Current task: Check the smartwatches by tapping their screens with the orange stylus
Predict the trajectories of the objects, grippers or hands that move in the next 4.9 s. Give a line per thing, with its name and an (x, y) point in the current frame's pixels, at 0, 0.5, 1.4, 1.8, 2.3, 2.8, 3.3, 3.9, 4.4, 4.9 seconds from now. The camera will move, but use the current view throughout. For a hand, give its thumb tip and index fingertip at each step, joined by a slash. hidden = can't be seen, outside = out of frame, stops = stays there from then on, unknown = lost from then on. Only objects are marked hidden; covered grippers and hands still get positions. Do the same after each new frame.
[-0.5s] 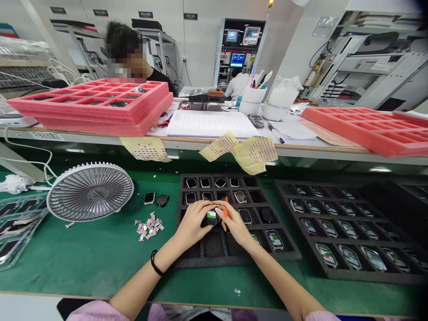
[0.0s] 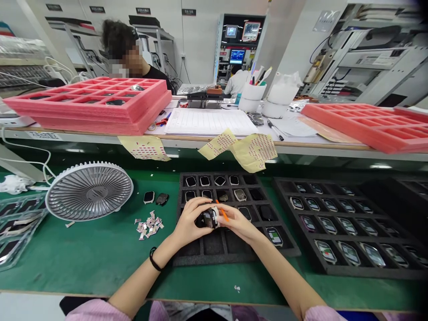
orange stylus: (223, 212) (221, 212) (247, 212) (247, 215) (247, 215) (245, 216) (243, 208) (246, 220) stops
right hand: (217, 218)/(210, 206) (214, 224)/(210, 210) (250, 206)/(232, 209) (252, 210)/(233, 216) (248, 208)/(230, 218) (244, 209)/(228, 219) (239, 205)/(230, 212) (244, 207)/(229, 229) (240, 207)/(231, 233) (239, 206)/(232, 233)

